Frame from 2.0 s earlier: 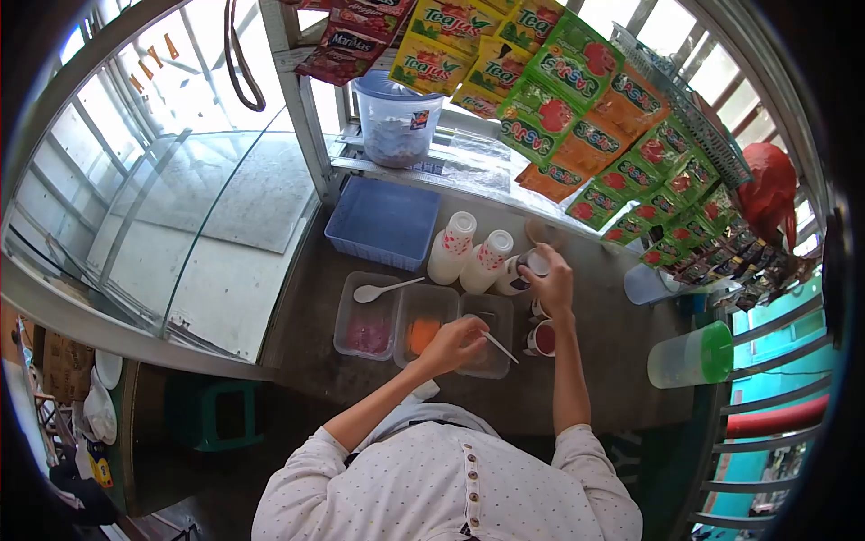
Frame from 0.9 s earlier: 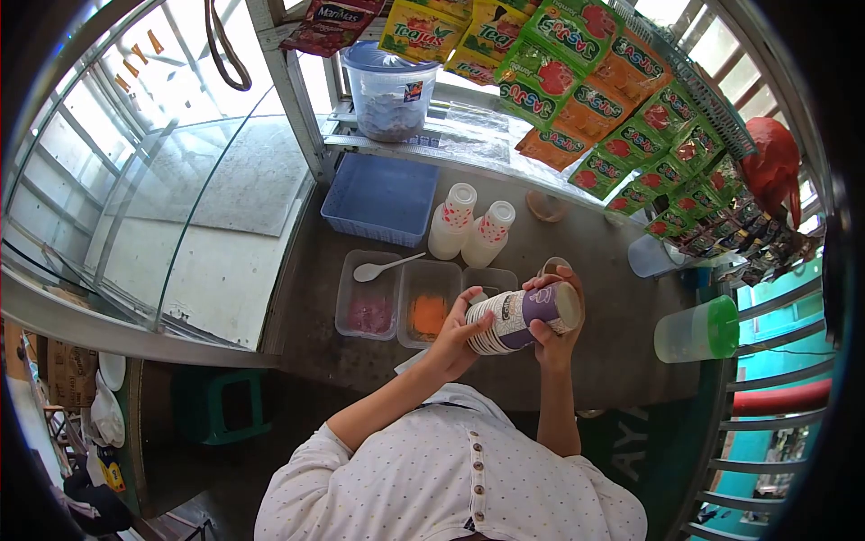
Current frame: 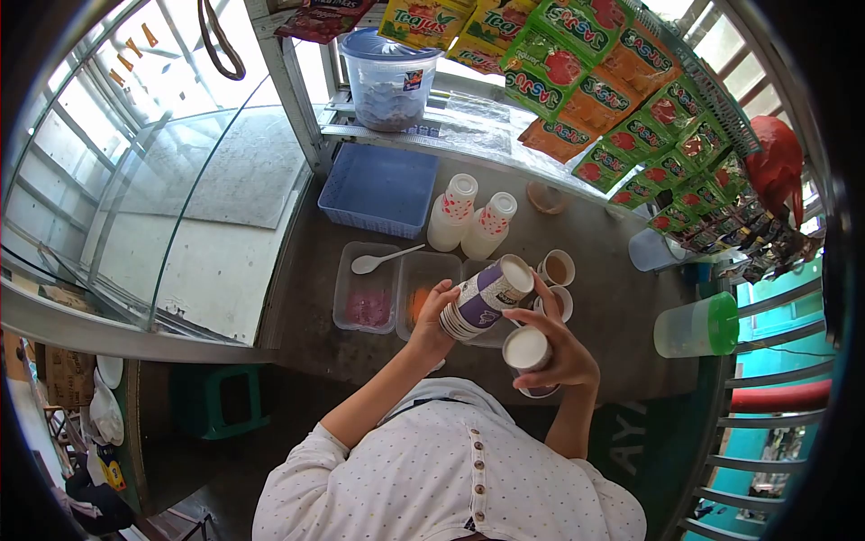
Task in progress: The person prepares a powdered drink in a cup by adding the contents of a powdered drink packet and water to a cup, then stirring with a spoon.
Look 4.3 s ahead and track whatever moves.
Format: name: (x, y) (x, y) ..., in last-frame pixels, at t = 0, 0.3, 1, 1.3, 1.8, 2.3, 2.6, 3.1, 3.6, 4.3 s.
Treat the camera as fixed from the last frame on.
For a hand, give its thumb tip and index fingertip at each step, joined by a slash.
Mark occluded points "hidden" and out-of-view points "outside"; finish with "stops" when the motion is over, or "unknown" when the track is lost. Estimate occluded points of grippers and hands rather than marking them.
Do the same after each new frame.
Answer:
stack of purple patterned paper cups: (485, 296) (507, 296) (528, 242) stops
purple patterned paper cup: (531, 362) (533, 348) (518, 271) (518, 295) (389, 302) (344, 292) (386, 299) (464, 338) (466, 346) (482, 347)
white tissue: (438, 365) (438, 365) (438, 365) (438, 365) (438, 365) (407, 374) (444, 339) (483, 312) (488, 320) (491, 307)
left hand: (453, 290)/(452, 282) (470, 286)/(474, 282) (421, 302)/(429, 297) (414, 314)/(417, 306) (382, 310)/(400, 300) (316, 287)/(360, 279) (381, 308)/(388, 291) (475, 362)/(462, 314) (476, 369)/(463, 321) (483, 357)/(481, 324)
right hand: (516, 387)/(512, 310) (517, 365)/(519, 286) (500, 256)/(526, 221) (499, 279)/(526, 237) (439, 334)/(441, 302) (414, 377)/(406, 370) (457, 339)/(454, 332) (485, 298)/(478, 283) (472, 319)/(463, 294) (506, 314)/(485, 285)

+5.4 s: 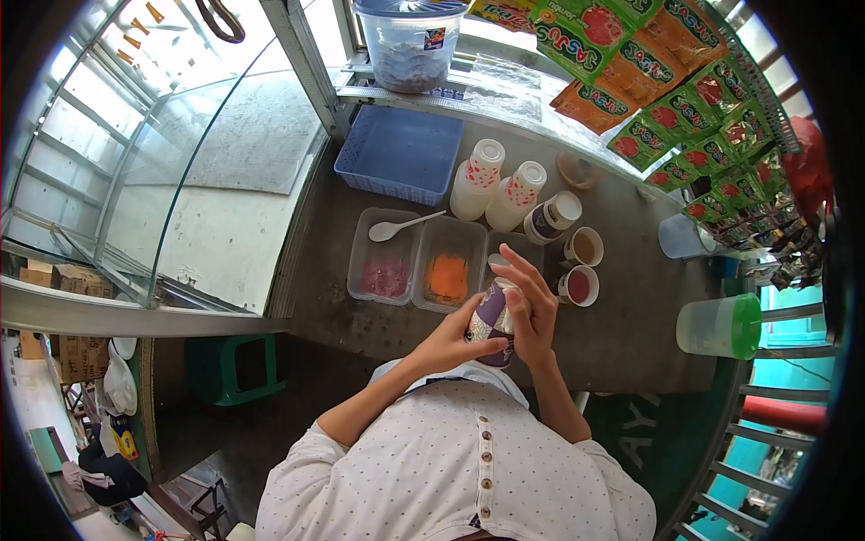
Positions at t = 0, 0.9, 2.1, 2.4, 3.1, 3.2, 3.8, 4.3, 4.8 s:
white tissue: hidden (510, 291) (511, 298) (513, 293) (537, 288) (528, 292) (519, 302) stops
left hand: (505, 342)/(496, 297) (500, 340)/(484, 285) (481, 328)/(483, 297) (494, 334)/(484, 287) (463, 319)/(492, 310) (462, 321)/(494, 310) (481, 332)/(487, 301) (493, 342)/(480, 293) (499, 345)/(482, 285)
right hand: (514, 289)/(498, 268) (513, 296)/(511, 284) (515, 293)/(511, 285) (512, 292)/(512, 283) (555, 280)/(542, 271) (537, 285)/(527, 281) (521, 293)/(520, 288) (516, 293)/(521, 291) (512, 294)/(522, 294)

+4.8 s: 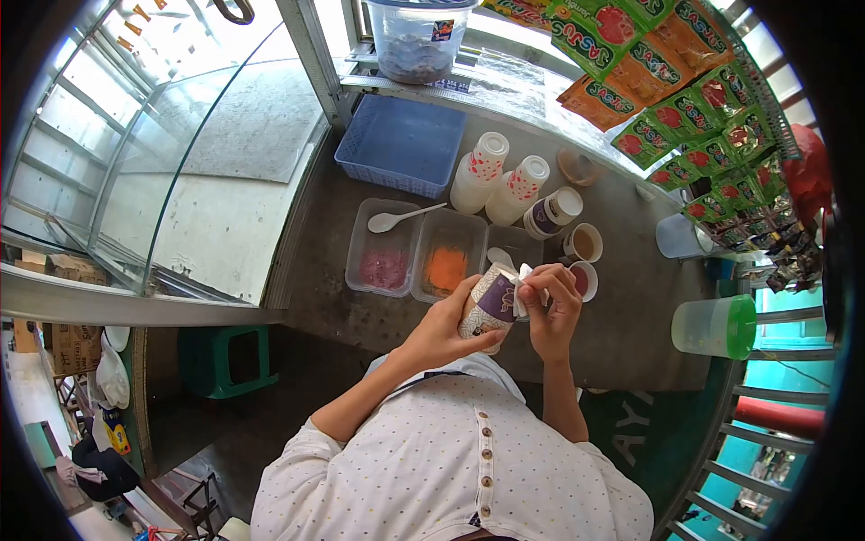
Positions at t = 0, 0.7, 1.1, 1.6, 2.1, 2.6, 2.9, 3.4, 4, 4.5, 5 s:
left hand: (502, 337)/(485, 278) (495, 335)/(487, 282) (500, 338)/(488, 275) (495, 341)/(488, 283) (501, 339)/(488, 282) (496, 335)/(487, 273) (486, 325)/(483, 279) (487, 321)/(485, 279) (492, 322)/(491, 277) stops
right hand: (517, 286)/(526, 287) (515, 295)/(529, 293) (516, 298)/(527, 295) (512, 303)/(522, 297) (515, 295)/(538, 283) (521, 291)/(554, 269) (518, 300)/(547, 289) (513, 296)/(537, 291) (506, 300)/(526, 297) (503, 303)/(523, 289) (496, 312)/(517, 298)

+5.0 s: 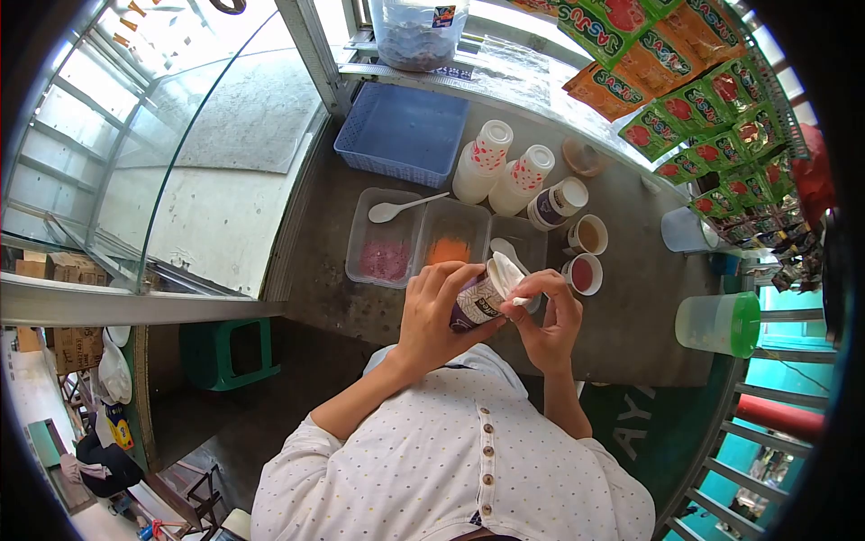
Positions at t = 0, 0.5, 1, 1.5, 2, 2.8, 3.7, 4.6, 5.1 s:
purple patterned paper cup: (482, 298) (485, 300) (487, 303) (490, 313) (481, 309) (482, 305) (493, 276) (452, 324) (436, 302)
white tissue: (512, 280) (521, 289) (542, 286) (532, 292) (504, 290) hidden hidden hidden (373, 313)
left hand: (499, 320)/(481, 265) (501, 327)/(487, 269) (497, 327)/(492, 274) (500, 338)/(503, 289) (488, 332)/(494, 292) (483, 330)/(494, 290) (485, 324)/(473, 273) (485, 332)/(466, 276) (461, 315)/(425, 259)
right hand: (498, 306)/(521, 292) (523, 296)/(540, 283) (560, 274)/(570, 266) (538, 266)/(530, 254) (515, 292)/(511, 284) (528, 301)/(522, 288) (536, 282)/(533, 266) (457, 291)/(455, 269) (479, 306)/(479, 289)

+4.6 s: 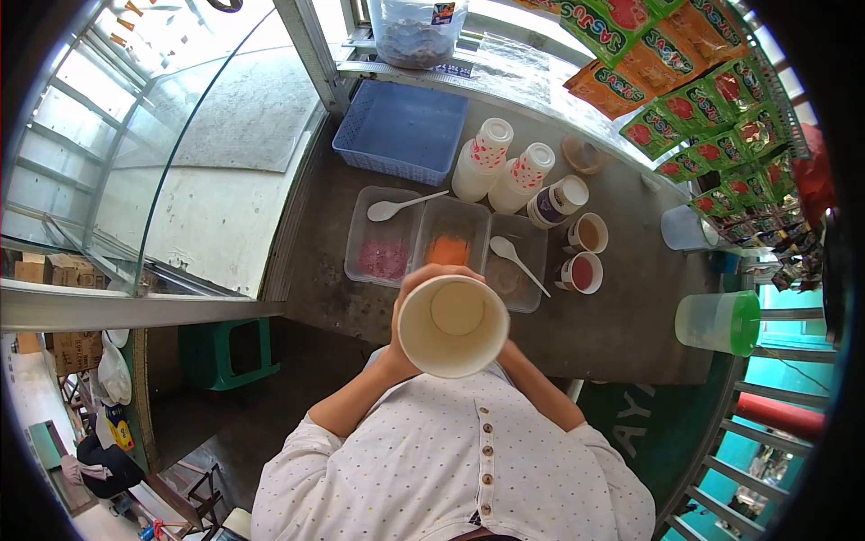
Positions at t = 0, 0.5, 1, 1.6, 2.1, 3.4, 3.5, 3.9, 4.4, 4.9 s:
purple patterned paper cup: (453, 325) (436, 303) (471, 306) (522, 347) (533, 334) (492, 289) (493, 289) (491, 284) stops
white plastic spoon: (516, 261) (516, 261) (516, 261) (530, 270) (549, 269) (548, 284) stops
left hand: (485, 333)/(466, 276) (461, 315)/(425, 260) (493, 338)/(456, 269) (549, 358)/(513, 319) (541, 351)/(521, 305) (505, 311)/(481, 265) (500, 309)/(484, 264) (490, 307)/(490, 263) (489, 303)/(482, 261) (497, 303)/(481, 259)
right hand: (457, 290)/(455, 268) (479, 305)/(479, 288) (534, 297)/(545, 277) (549, 295)/(547, 286) (559, 283)/(557, 273) (575, 298)/(561, 293) (578, 299)/(563, 294) (593, 304)/(575, 298) (578, 301)/(569, 297) (579, 299)/(565, 294)

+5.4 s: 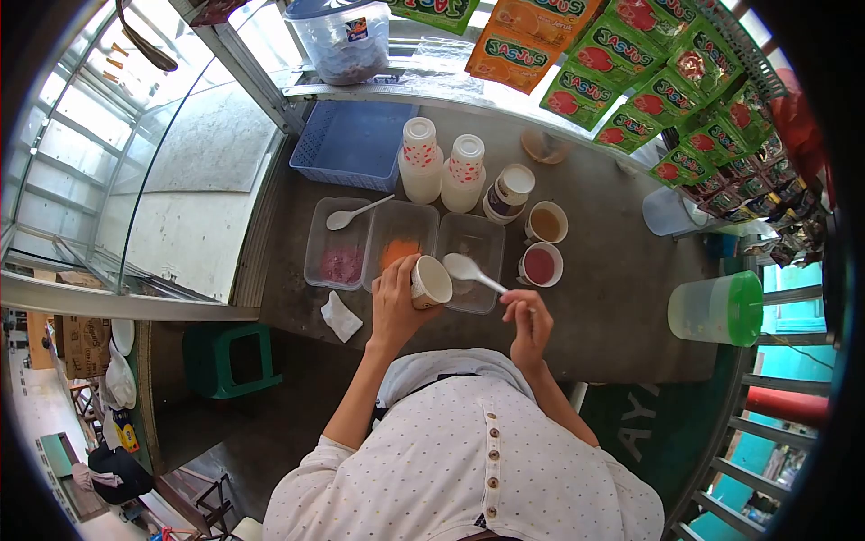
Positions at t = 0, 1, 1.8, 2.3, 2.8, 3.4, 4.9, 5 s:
white plastic spoon: (477, 275) (461, 289) (493, 276) (487, 269) (488, 279) (465, 282) (489, 273) (488, 270)
left hand: (438, 304)/(418, 257) (439, 300)/(419, 255) (436, 295)/(408, 253) (444, 300)/(418, 255) (439, 297)/(412, 255) (435, 301)/(416, 257) (424, 292)/(410, 250) (423, 292)/(411, 250)
right hand: (520, 300)/(507, 298) (507, 303)/(494, 301) (531, 290)/(516, 287) (528, 292)/(515, 288) (524, 289)/(510, 287) (502, 316)/(492, 308) (524, 291)/(513, 285) (528, 293)/(514, 286)

